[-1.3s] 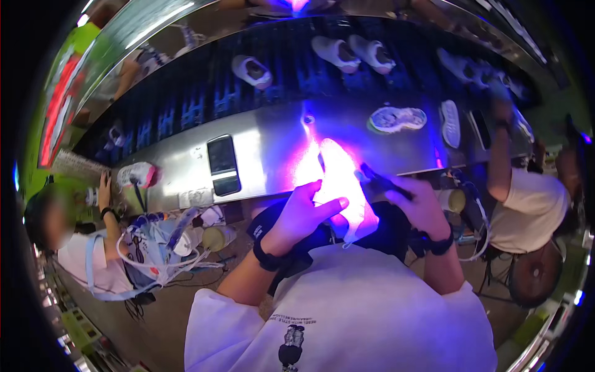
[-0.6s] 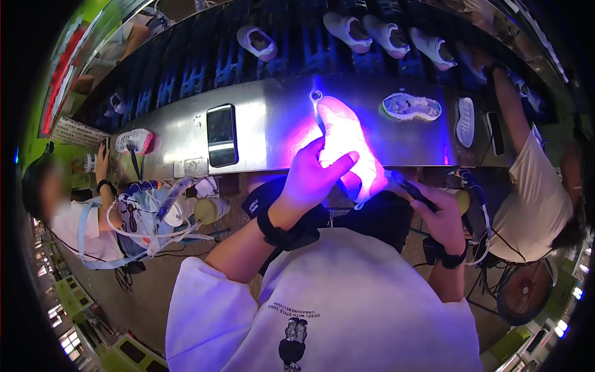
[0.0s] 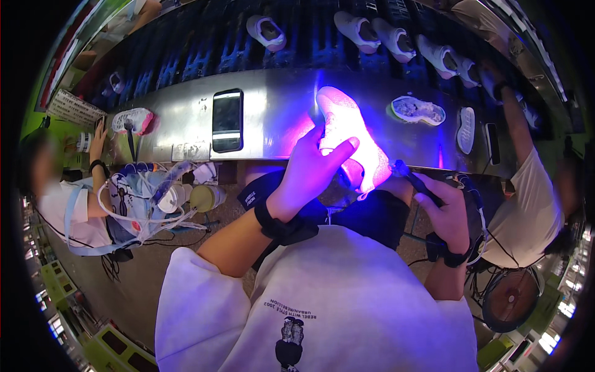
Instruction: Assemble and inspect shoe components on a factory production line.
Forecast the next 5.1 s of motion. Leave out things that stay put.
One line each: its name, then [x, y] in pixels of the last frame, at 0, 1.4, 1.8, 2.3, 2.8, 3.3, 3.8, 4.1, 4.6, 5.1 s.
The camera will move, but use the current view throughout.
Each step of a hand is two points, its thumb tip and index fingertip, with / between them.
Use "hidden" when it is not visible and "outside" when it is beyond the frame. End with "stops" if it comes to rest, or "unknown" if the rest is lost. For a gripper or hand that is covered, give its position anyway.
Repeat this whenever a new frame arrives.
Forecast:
black-handled brush: [416, 183] [423, 160] [419, 158] [413, 154] [413, 170] [395, 149] [435, 149] [437, 143] [442, 151] [430, 133]
white and pink shoe upper: [351, 139] [369, 152] [363, 155] [362, 160] [367, 174] [340, 141] [288, 34] [275, 30] stops
white and pink shoe upper: [394, 40] [394, 40] [394, 40] [394, 40] [394, 40] [394, 40] [394, 40] [394, 40] [382, 29] [380, 125]
left hand: [351, 146]/[346, 129] [338, 132]/[354, 152] [336, 139]/[358, 159] [342, 148]/[379, 158] [347, 162]/[383, 176] [321, 131]/[338, 136] [299, 21]/[282, 24] [313, 14]/[307, 11] [359, 39]/[348, 38] [341, 147]/[329, 118]
right hand: [417, 198]/[415, 174] [431, 176]/[427, 146] [428, 175]/[424, 147] [424, 172]/[420, 144] [417, 186]/[414, 159] [398, 164]/[396, 141] [434, 175]/[436, 155] [434, 167]/[435, 150] [437, 171]/[438, 158] [428, 149]/[429, 138]

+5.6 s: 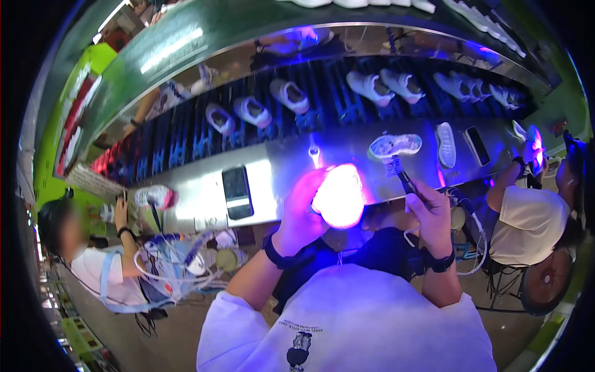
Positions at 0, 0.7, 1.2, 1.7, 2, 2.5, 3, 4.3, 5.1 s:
black-handled brush: [406, 182] [395, 206] [407, 215] [398, 225] [397, 224] [400, 211] [400, 197] [402, 220] [401, 218]
white and pink shoe upper: [339, 196] [357, 217] [359, 205] [344, 207] [343, 206] [349, 210] [355, 210] [357, 212] [339, 204]
left hand: [344, 209]/[331, 172] [343, 227]/[359, 214] [340, 214]/[361, 197] [324, 217]/[339, 187] [322, 220]/[333, 190] [340, 234]/[342, 197] [358, 241]/[349, 206] [361, 222]/[356, 211] [330, 198]/[335, 201]
right hand: [407, 197]/[404, 181] [397, 220]/[393, 201] [410, 226]/[403, 211] [398, 237]/[392, 224] [393, 237]/[390, 226] [404, 224]/[401, 204] [404, 210]/[397, 193] [403, 228]/[398, 210] [403, 232]/[398, 213]

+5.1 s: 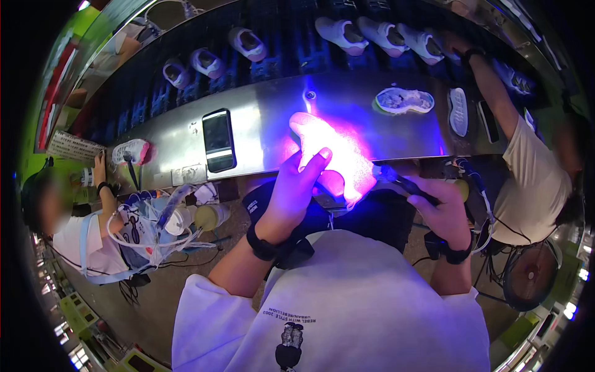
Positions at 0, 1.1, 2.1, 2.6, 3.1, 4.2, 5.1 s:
black-handled brush: [406, 185] [415, 173] [401, 170] [413, 142] [420, 123] [415, 114] [426, 113]
white and pink shoe upper: [335, 158] [359, 156] [336, 167] [288, 53] [273, 41] stops
white and pink shoe upper: [382, 36] [382, 36] [382, 36] [382, 36] [382, 36] [341, 124] [335, 116]
left hand: [325, 150]/[330, 155] [345, 155]/[381, 164] [317, 155]/[352, 160] [288, 47]/[271, 48] [304, 24]/[297, 16] [308, 133]/[328, 115] [335, 133]/[323, 110]
right hand: [407, 202]/[404, 178] [412, 187]/[411, 163] [403, 187]/[398, 161] [413, 163]/[412, 143] [415, 133]/[414, 124] [409, 126]/[411, 119] [419, 126]/[419, 121]

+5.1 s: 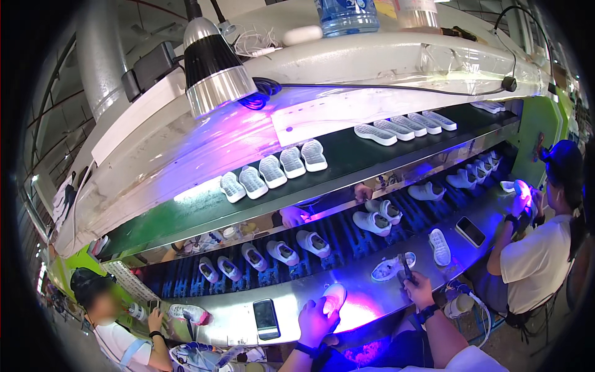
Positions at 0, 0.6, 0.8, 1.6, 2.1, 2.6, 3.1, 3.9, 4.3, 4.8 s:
black-handled brush: [407, 270] [402, 278] [401, 280] [391, 295] [417, 313] [415, 304] [416, 313] [416, 300] [417, 293] [410, 307]
white and pink shoe upper: [331, 302] [337, 296] [349, 305] [369, 321] [375, 313] [373, 306] [370, 312] [376, 314] [382, 312] [380, 316]
left hand: [336, 313]/[325, 300] [346, 314]/[328, 294] [357, 326]/[340, 299] [355, 330]/[365, 324] [361, 323]/[374, 316] [357, 318]/[369, 300] [356, 328]/[359, 303] [378, 338]/[371, 313] [388, 330]/[382, 310] [378, 322]/[379, 318]
right hand: [405, 283]/[405, 278] [402, 290]/[400, 275] [405, 297]/[401, 278] [400, 303]/[392, 285] [420, 320]/[412, 308] [417, 313]/[409, 302] [416, 323]/[410, 314] [419, 307]/[411, 296] [420, 301]/[412, 290] [414, 315]/[405, 305]

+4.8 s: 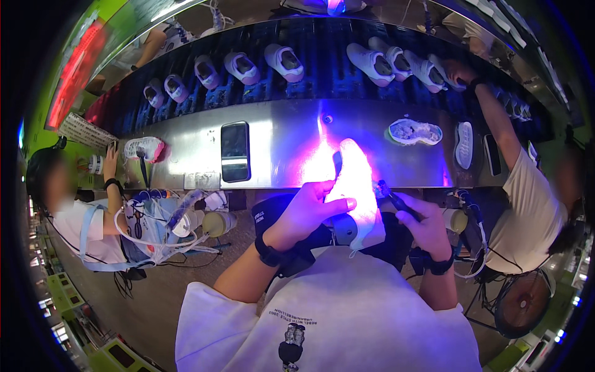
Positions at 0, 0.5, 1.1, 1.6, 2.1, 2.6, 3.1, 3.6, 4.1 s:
black-handled brush: [397, 201] [396, 204] [422, 208] [419, 199] [397, 179] [396, 180] [410, 168] [416, 174] [440, 169]
white and pink shoe upper: [355, 195] [352, 189] [363, 174] [354, 171] [340, 183] [348, 188] [381, 177] [353, 133] [307, 68]
left hand: [350, 206]/[353, 197] [349, 200]/[349, 183] [351, 174]/[352, 170] [341, 171]/[344, 169] [318, 178]/[339, 177] [334, 188]/[364, 203] [372, 194]/[370, 165] [332, 125]/[337, 131] [311, 56]/[298, 54]
right hand: [397, 215]/[392, 194] [398, 218]/[392, 196] [423, 220]/[422, 200] [422, 213]/[418, 190] [407, 194]/[402, 168] [402, 195]/[397, 170] [406, 186]/[410, 160] [415, 189]/[416, 174] [435, 184]/[436, 173]

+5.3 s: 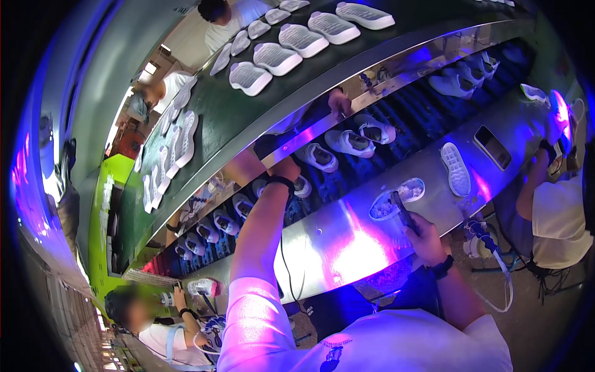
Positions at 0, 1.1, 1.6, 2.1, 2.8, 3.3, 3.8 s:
black-handled brush: [405, 214] [407, 233] [399, 269] [412, 284] [411, 282] [417, 286] [426, 269]
white and pink shoe upper: [297, 182] [280, 199] stops
white and pink shoe upper: [318, 157] [335, 271] [331, 326] [342, 302] [343, 296] [347, 292] [358, 288]
left hand: [300, 157]/[288, 149] [346, 281]/[329, 255] [348, 312]/[351, 309] [352, 297]/[359, 289] [342, 292]/[349, 273] [347, 295]/[345, 269] [363, 291]/[361, 267]
right hand: [403, 231]/[403, 216] [410, 248]/[410, 227] [406, 281]/[394, 259] [417, 299]/[405, 280] [415, 296]/[406, 280] [420, 299]/[411, 279] [433, 280]/[420, 263]

